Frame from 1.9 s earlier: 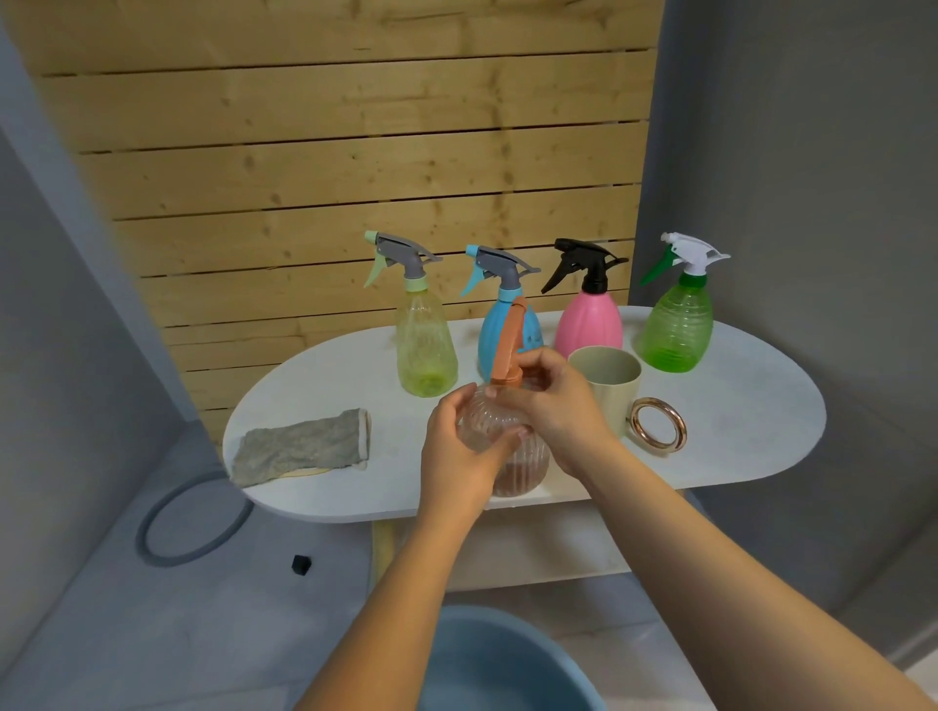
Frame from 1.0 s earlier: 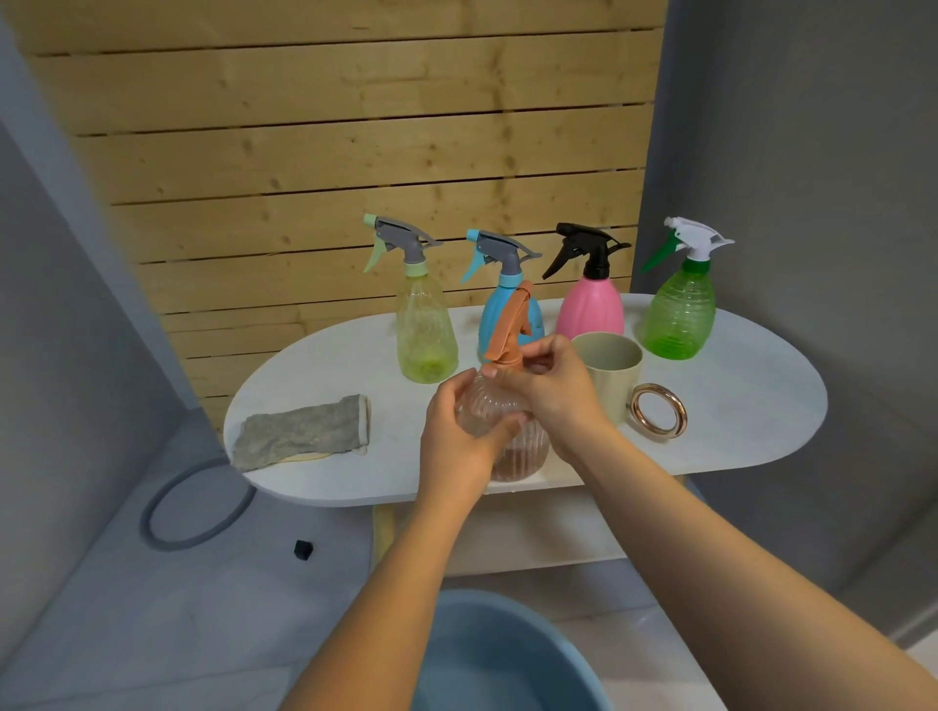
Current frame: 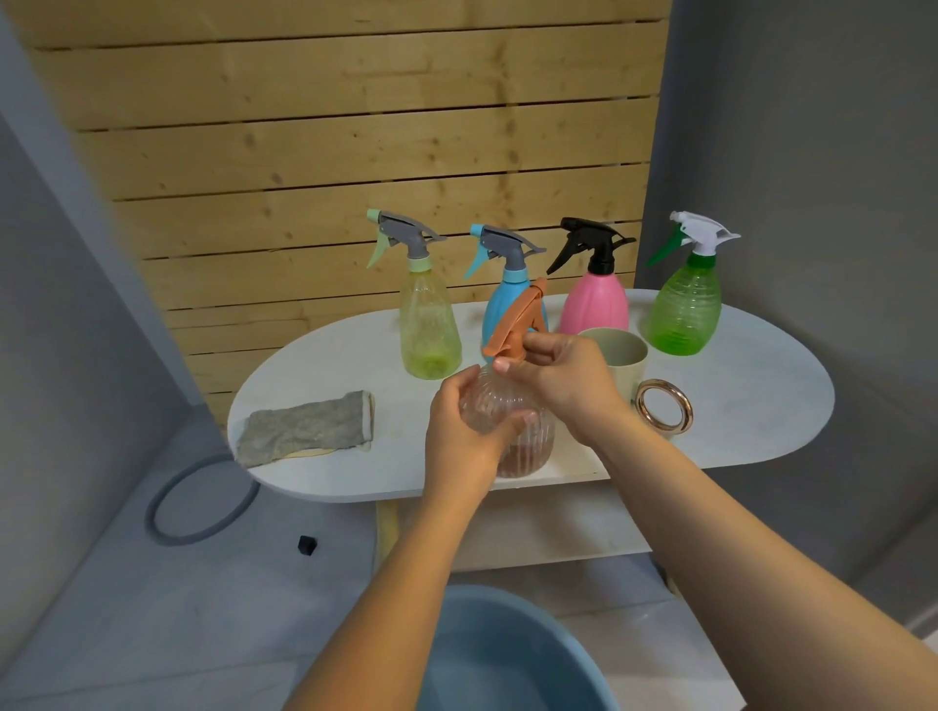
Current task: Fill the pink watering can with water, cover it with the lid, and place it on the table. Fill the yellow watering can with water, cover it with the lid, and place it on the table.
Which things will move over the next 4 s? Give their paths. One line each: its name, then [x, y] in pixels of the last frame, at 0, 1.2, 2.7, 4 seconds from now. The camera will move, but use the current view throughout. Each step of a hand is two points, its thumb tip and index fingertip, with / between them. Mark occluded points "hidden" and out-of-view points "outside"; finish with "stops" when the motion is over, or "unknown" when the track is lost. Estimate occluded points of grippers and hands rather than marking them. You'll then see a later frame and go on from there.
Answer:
translucent pink spray bottle: [509, 419] [369, 370] [330, 353] [330, 353]
salmon pink spray head: [516, 320] [338, 285] [298, 278] [298, 278]
translucent yellow spray bottle: [428, 325] [428, 325] [416, 314] [499, 480]
gray and yellow-green spray head: [405, 235] [405, 235] [389, 223] [369, 479]
left hand: [532, 408]/[481, 365] [422, 361]/[336, 331] [402, 347]/[408, 298] [360, 433]/[355, 428]
right hand: [493, 365]/[489, 353] [420, 345]/[401, 342] [401, 329]/[432, 280] [518, 518]/[474, 410]

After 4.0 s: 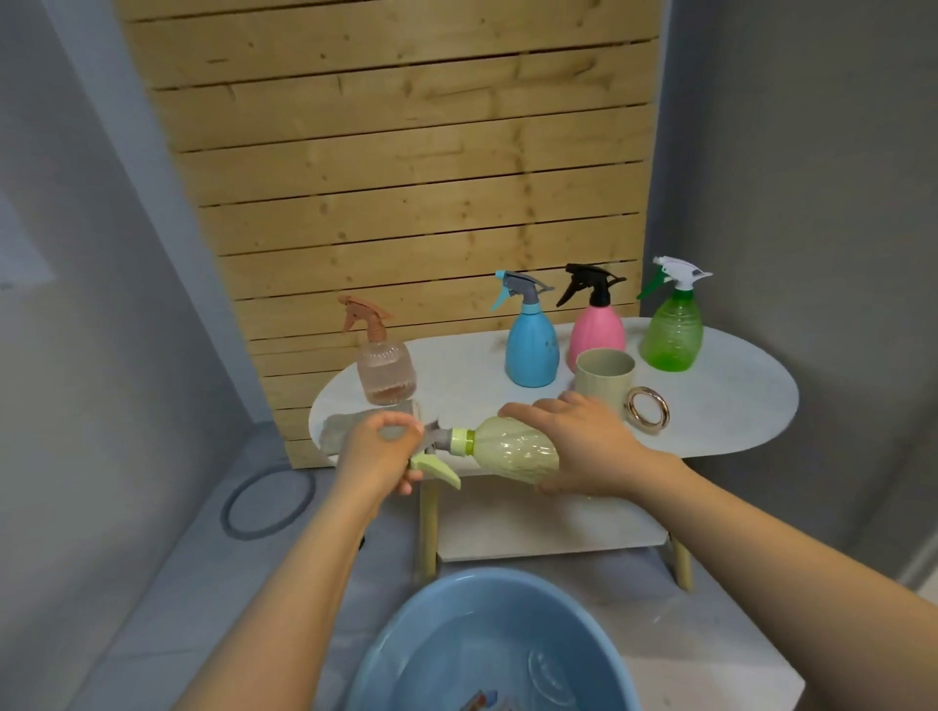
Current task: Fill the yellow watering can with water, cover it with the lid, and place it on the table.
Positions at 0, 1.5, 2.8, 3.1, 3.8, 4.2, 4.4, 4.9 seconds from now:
translucent yellow spray bottle: [516, 449] [587, 451] [506, 441] [501, 448] [451, 570] [437, 678] outside outside
gray and yellow-green spray head: [429, 443] [395, 428] hidden hidden [458, 438] stops
cream mug with gold ring handle: [604, 378] [604, 378] [604, 378] [604, 386] [513, 476] [503, 623] [492, 660] [503, 666]
left hand: [421, 416]/[416, 415] [372, 415]/[382, 431] [518, 414]/[495, 401] [510, 420]/[489, 409] [470, 552]/[456, 511] [459, 636]/[426, 616] [460, 672]/[425, 658] [457, 684]/[422, 672]
right hand: [530, 476]/[498, 402] [556, 461]/[581, 401] [621, 385]/[641, 368] [628, 388]/[636, 411] [534, 445]/[555, 461] [503, 595]/[545, 614] [498, 639]/[527, 665] [517, 681]/[527, 677]

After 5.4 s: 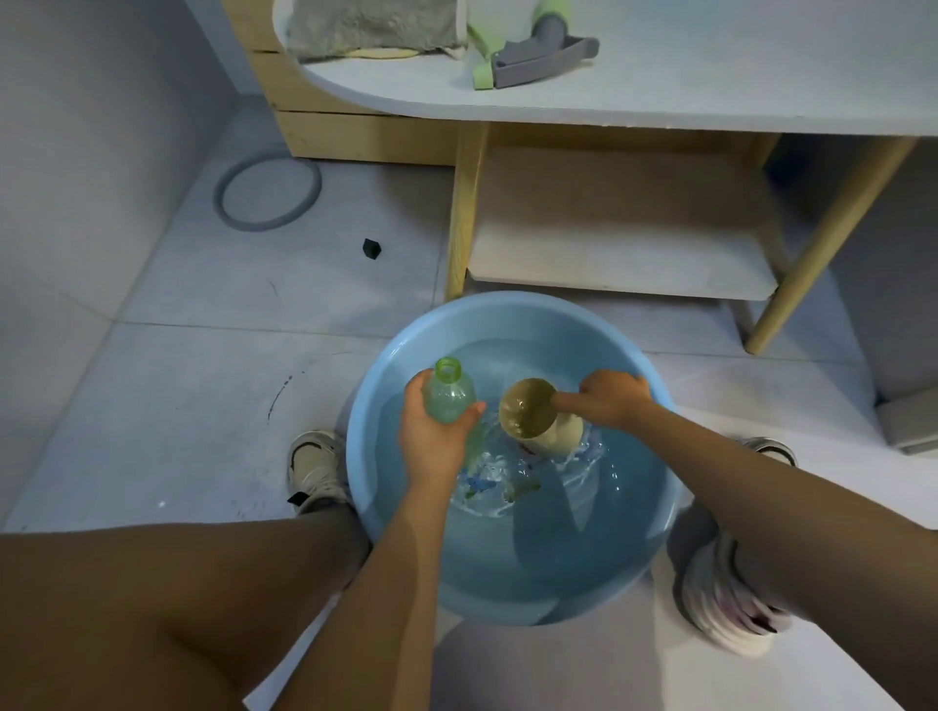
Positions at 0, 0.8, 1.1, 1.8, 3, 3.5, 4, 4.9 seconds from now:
translucent yellow spray bottle: [453, 410] [481, 400] [487, 399] stops
cream mug with gold ring handle: [539, 416] [519, 325] [520, 325] [519, 313] [517, 303] [516, 299] [513, 294] [503, 291]
left hand: [484, 403]/[439, 371] [510, 406]/[471, 365] [515, 402]/[474, 361] [517, 401]/[476, 360] [524, 397]/[479, 357] stops
right hand: [551, 394]/[588, 418] [550, 321]/[586, 342] [547, 317]/[582, 333] [542, 310]/[585, 325] [536, 309]/[579, 316] [537, 306]/[580, 309] [533, 307]/[579, 306] [526, 311]/[575, 303]

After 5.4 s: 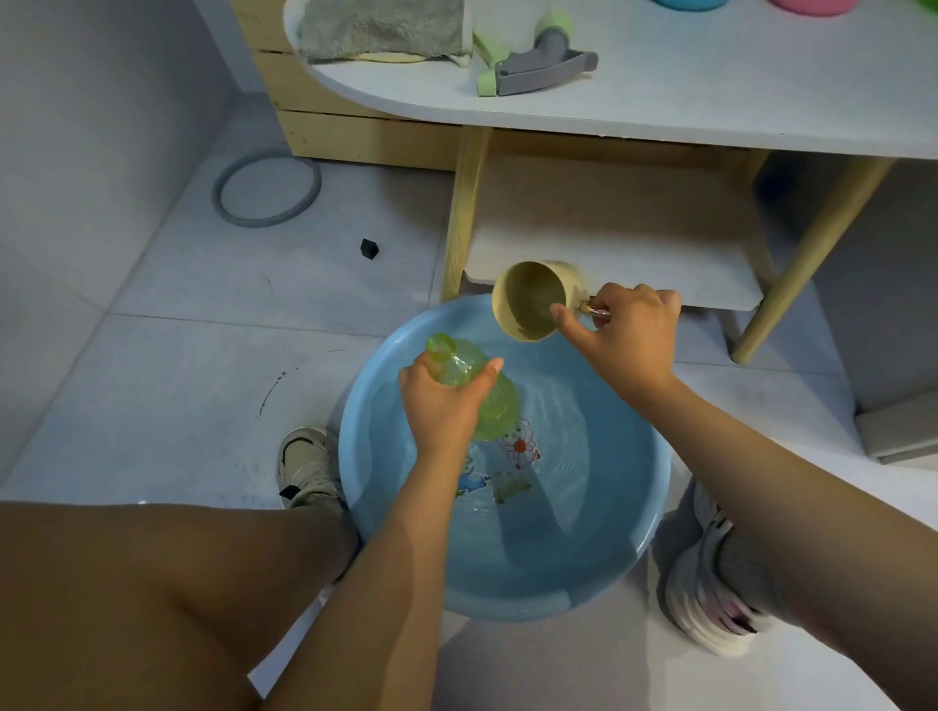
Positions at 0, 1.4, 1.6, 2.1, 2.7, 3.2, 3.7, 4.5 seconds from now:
translucent yellow spray bottle: [476, 388] [457, 416] [464, 418] [475, 410] stops
cream mug with gold ring handle: [536, 299] [543, 389] [542, 367] [523, 319] [513, 321] [512, 311] [510, 306] [510, 296]
left hand: [504, 354]/[458, 353] [489, 392]/[449, 368] [495, 400]/[454, 372] [509, 401]/[468, 371] [516, 398]/[476, 369] stops
right hand: [553, 300]/[592, 319] [559, 370]/[596, 398] [567, 356]/[598, 381] [554, 314]/[599, 336] [540, 313]/[573, 323] [535, 307]/[579, 318] [534, 302]/[581, 313] [532, 295]/[575, 303]

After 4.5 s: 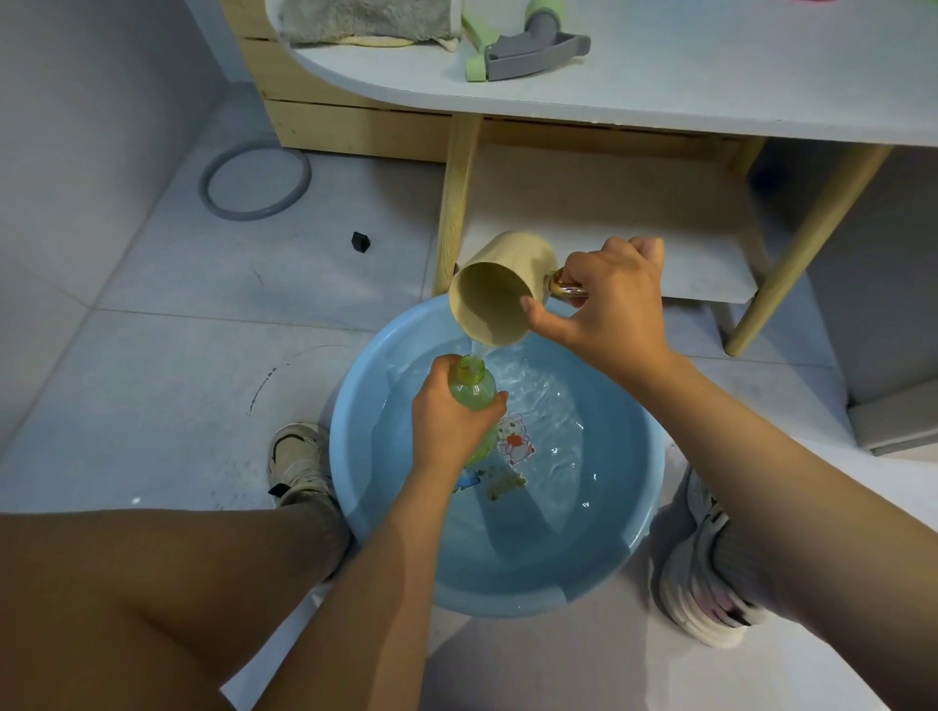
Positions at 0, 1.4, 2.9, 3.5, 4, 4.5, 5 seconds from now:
translucent yellow spray bottle: [473, 402] [477, 401] [476, 395] [464, 403] [452, 408] [454, 407] [471, 399]
cream mug with gold ring handle: [501, 289] [491, 282] [474, 280] [539, 346] [525, 411] [529, 358] [496, 307]
left hand: [508, 391]/[466, 359] [511, 388]/[466, 361] [508, 378]/[466, 355] [493, 389]/[454, 366] [482, 392]/[441, 368] [484, 393]/[443, 368] [503, 387]/[464, 365]
right hand: [524, 288]/[568, 295] [513, 294]/[565, 295] [506, 307]/[549, 299] [550, 368]/[580, 369] [527, 424]/[561, 422] [552, 343]/[578, 365] [523, 305]/[566, 318]

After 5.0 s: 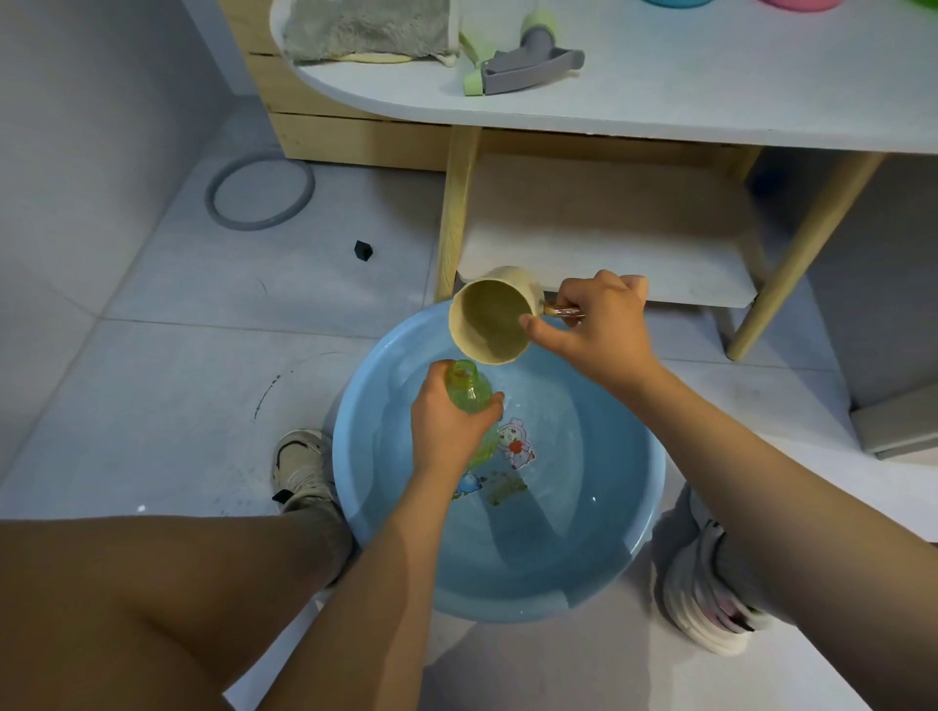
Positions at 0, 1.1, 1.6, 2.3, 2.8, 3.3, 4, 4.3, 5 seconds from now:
translucent yellow spray bottle: [472, 405] [475, 406] [475, 405] [475, 405] [475, 404] [471, 391] [461, 205] [512, 84] [575, 64]
cream mug with gold ring handle: [495, 314] [485, 292] [480, 290] [472, 292] [468, 291] [527, 287] [607, 127] outside outside
left hand: [503, 392]/[465, 370] [506, 391]/[464, 370] [507, 390]/[463, 369] [507, 388]/[464, 365] [507, 386]/[462, 364] [503, 378]/[463, 353] [552, 162]/[483, 77] [624, 15]/outside [668, 5]/outside
right hand: [522, 312]/[564, 324] [510, 305]/[555, 307] [506, 306]/[552, 305] [502, 315]/[546, 308] [501, 317]/[541, 307] [547, 270]/[595, 310] [726, 36]/[738, 110] outside outside/[843, 31]

